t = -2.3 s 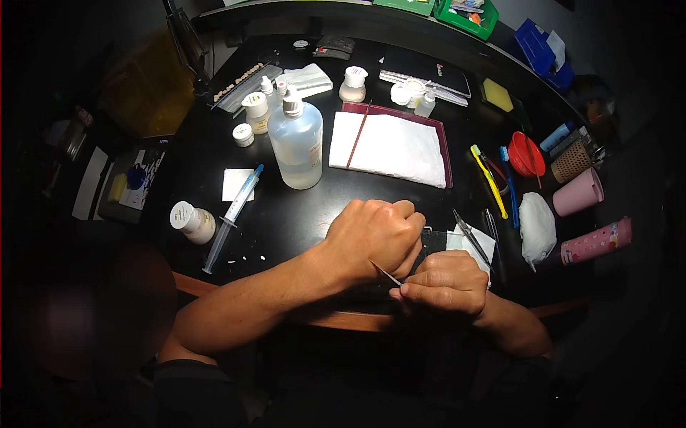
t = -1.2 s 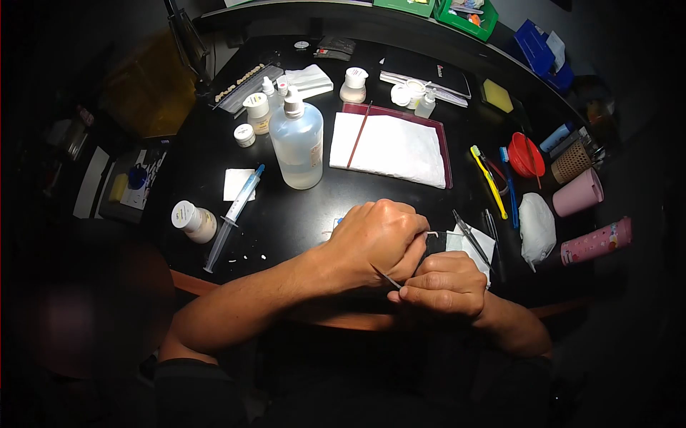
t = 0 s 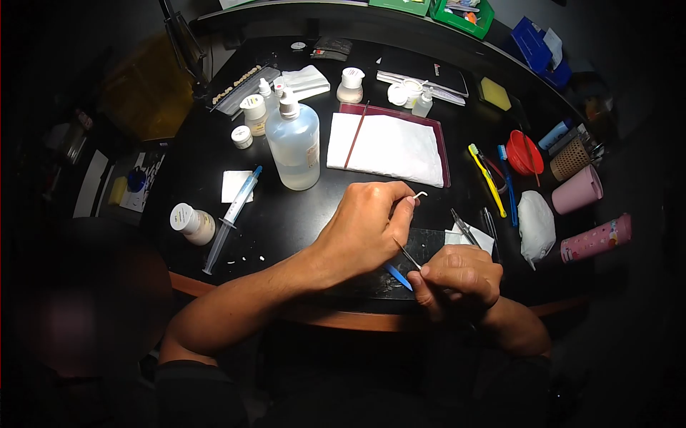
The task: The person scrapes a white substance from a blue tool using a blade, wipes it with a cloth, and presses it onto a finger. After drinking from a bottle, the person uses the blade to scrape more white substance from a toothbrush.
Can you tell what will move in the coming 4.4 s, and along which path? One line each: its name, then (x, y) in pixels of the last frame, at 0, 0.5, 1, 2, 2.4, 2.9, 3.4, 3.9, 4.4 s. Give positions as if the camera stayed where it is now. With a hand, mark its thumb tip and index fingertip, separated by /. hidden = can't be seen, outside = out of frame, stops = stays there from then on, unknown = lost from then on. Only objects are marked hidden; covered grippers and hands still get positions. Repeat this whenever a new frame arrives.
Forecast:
metal scalpel: (420, 269) (417, 275) (410, 277) (404, 272) (395, 289) (391, 289) (416, 268) (400, 275) (410, 262)
thin metal dental instrument with bent tips: (416, 196) (419, 198) (421, 200) (420, 202) (421, 203) (421, 202) (430, 221) stops
left hand: (412, 198)/(413, 201) (414, 202)/(416, 204) (414, 204)/(416, 206) (415, 205)/(415, 206) (413, 206)/(416, 207) (413, 205)/(415, 207) (423, 226)/(424, 219) (418, 233)/(417, 225) (417, 237)/(416, 225)
right hand: (408, 271)/(423, 271) (401, 281)/(420, 276) (393, 287)/(411, 278) (391, 293)/(408, 277) (395, 307)/(399, 294) (395, 306)/(392, 293) (402, 289)/(418, 272) (389, 301)/(400, 284) (398, 281)/(411, 266)

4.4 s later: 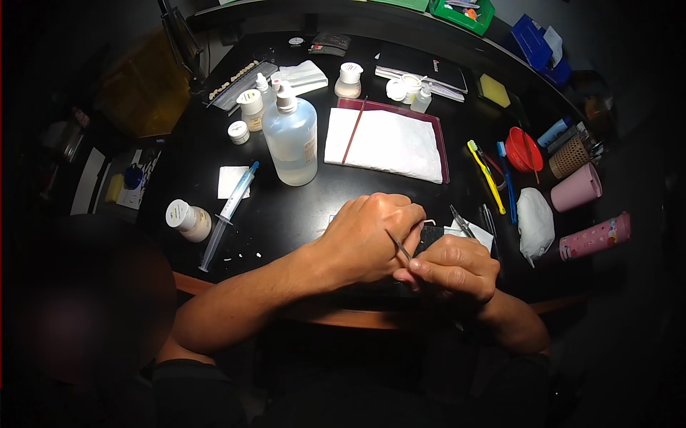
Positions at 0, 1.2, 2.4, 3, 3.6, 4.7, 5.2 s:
metal scalpel: (409, 259) (441, 251) (406, 266) (399, 274) (420, 267) (428, 261) (474, 269)
thin metal dental instrument with bent tips: (427, 221) hidden (412, 217) (417, 219) (421, 217) (425, 213) (436, 217)
left hand: (416, 233)/(415, 221) (412, 249)/(408, 234) (401, 224)/(397, 222) (410, 223)/(408, 221) (415, 218)/(414, 223) (417, 215)/(418, 216) (428, 220)/(435, 218)
right hand: (397, 278)/(410, 262) (403, 249)/(402, 221) (398, 271)/(363, 257) (392, 282)/(358, 268) (393, 285)/(380, 268) (410, 267)/(384, 256) (440, 245)/(435, 226)

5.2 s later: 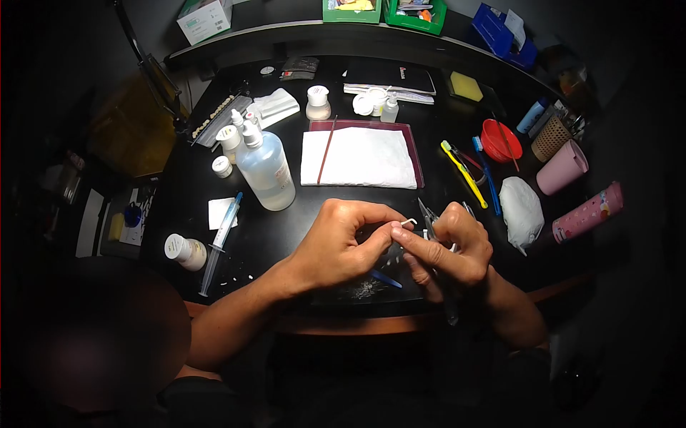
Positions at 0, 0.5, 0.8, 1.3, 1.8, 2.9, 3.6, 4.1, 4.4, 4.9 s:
metal scalpel: (443, 267) (457, 242) (453, 243) (442, 244) (459, 233) (458, 215) (456, 218) (451, 214) (443, 226) (408, 270)
thin metal dental instrument with bent tips: (404, 223) (402, 218) (399, 212) (397, 214) (396, 208) (394, 205) (395, 206) (380, 191) (299, 269) (307, 261)
blue plastic spatula: (375, 274) (375, 274) (375, 274) (375, 274) (375, 274) (375, 274) (375, 274) (375, 274) (375, 274) (365, 238)
left hand: (395, 226)/(404, 223) (396, 224)/(403, 225) (393, 219)/(400, 218) (391, 220)/(395, 226) (391, 217)/(399, 222) (389, 215)/(391, 213) (390, 215)/(394, 220) (376, 197)/(380, 201) (359, 192)/(357, 200) (353, 186)/(348, 193)
right hand: (408, 248)/(395, 231) (425, 225)/(421, 201) (421, 228)/(417, 203) (406, 225)/(402, 202) (424, 219)/(417, 198) (422, 206)/(403, 203) (412, 207)/(400, 202) (409, 204)/(407, 205) (399, 222)/(411, 217) (383, 263)/(397, 261)

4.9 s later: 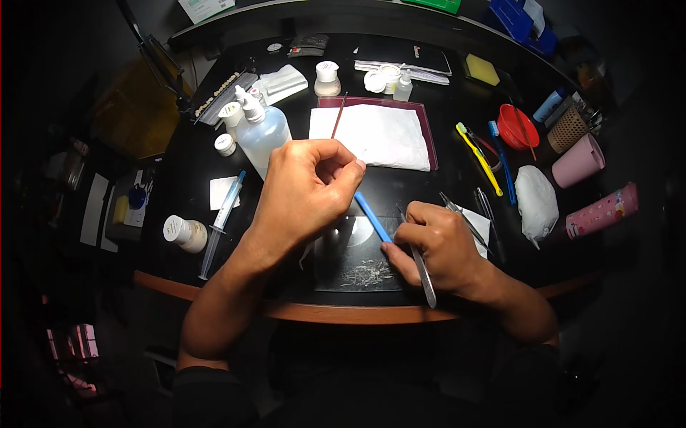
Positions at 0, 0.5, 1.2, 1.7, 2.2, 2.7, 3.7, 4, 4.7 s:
metal scalpel: (418, 258) (430, 246) (457, 192) (452, 204) (452, 206) (453, 209) (449, 219) (451, 218) (458, 209)
thin metal dental instrument with bent tips: (309, 246) (345, 243) (341, 249) stops
blue plastic spatula: (374, 223) (392, 237) (396, 241) stops
left hand: (362, 165)/(357, 172) (364, 204)/(344, 205) (365, 217)/(338, 214) (398, 211)/(387, 189) (396, 203)/(395, 201) (389, 196)/(390, 198) (398, 201)/(392, 208) (397, 200)/(392, 209) (385, 178)/(382, 188)
right hand: (392, 249)/(407, 248) (400, 232)/(410, 227) (456, 153)/(405, 177) (440, 168)/(391, 197) (441, 168)/(396, 205) (441, 170)/(393, 205) (439, 182)/(387, 216) (439, 179)/(388, 215) (447, 171)/(391, 202)

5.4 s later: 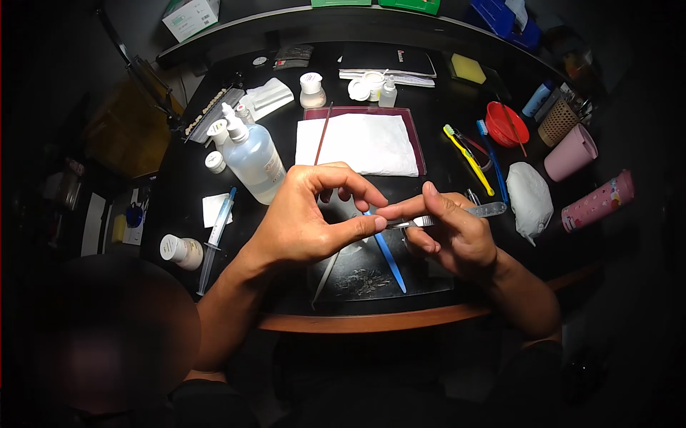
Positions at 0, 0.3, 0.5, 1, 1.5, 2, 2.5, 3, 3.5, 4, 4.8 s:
metal scalpel: (442, 217) (440, 219) (439, 218) (440, 216) (439, 217) (437, 227) (437, 234) (437, 228) (437, 228) (414, 265) (394, 251)
left hand: (380, 230)/(377, 209) (382, 230)/(380, 213) (379, 227)/(377, 210) (379, 219)/(378, 207) (378, 213)/(377, 202) (383, 227)/(387, 215) (380, 240)/(386, 226) (383, 218)/(386, 209) (379, 209)/(383, 201) (369, 198)/(373, 193) (388, 200)/(391, 176)
right hand: (432, 180)/(382, 218) (432, 181)/(381, 218) (430, 179)/(379, 216) (432, 176)/(378, 213) (432, 176)/(375, 205) (433, 183)/(372, 221) (428, 191)/(373, 234) (437, 182)/(373, 213) (438, 183)/(374, 206) (414, 255)/(411, 248) (444, 224)/(385, 182)

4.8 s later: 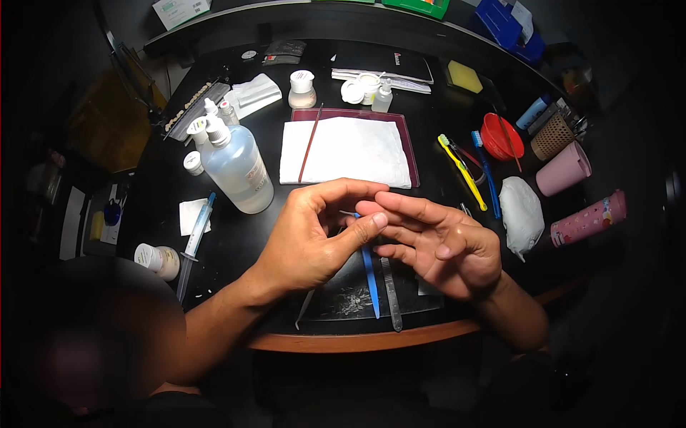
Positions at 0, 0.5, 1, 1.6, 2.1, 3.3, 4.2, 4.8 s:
left hand: (384, 220)/(387, 192) (376, 210)/(389, 204) (381, 216)/(396, 216) (386, 230)/(407, 219) (385, 228)/(410, 214) (354, 189)/(390, 189) (379, 214)/(398, 197) (352, 184)/(407, 206)
right hand: (442, 248)/(380, 197) (450, 248)/(374, 212) (440, 223)/(376, 215) (421, 266)/(386, 226) (424, 265)/(389, 224) (468, 202)/(383, 195) (492, 182)/(382, 188) (360, 311)/(357, 232)

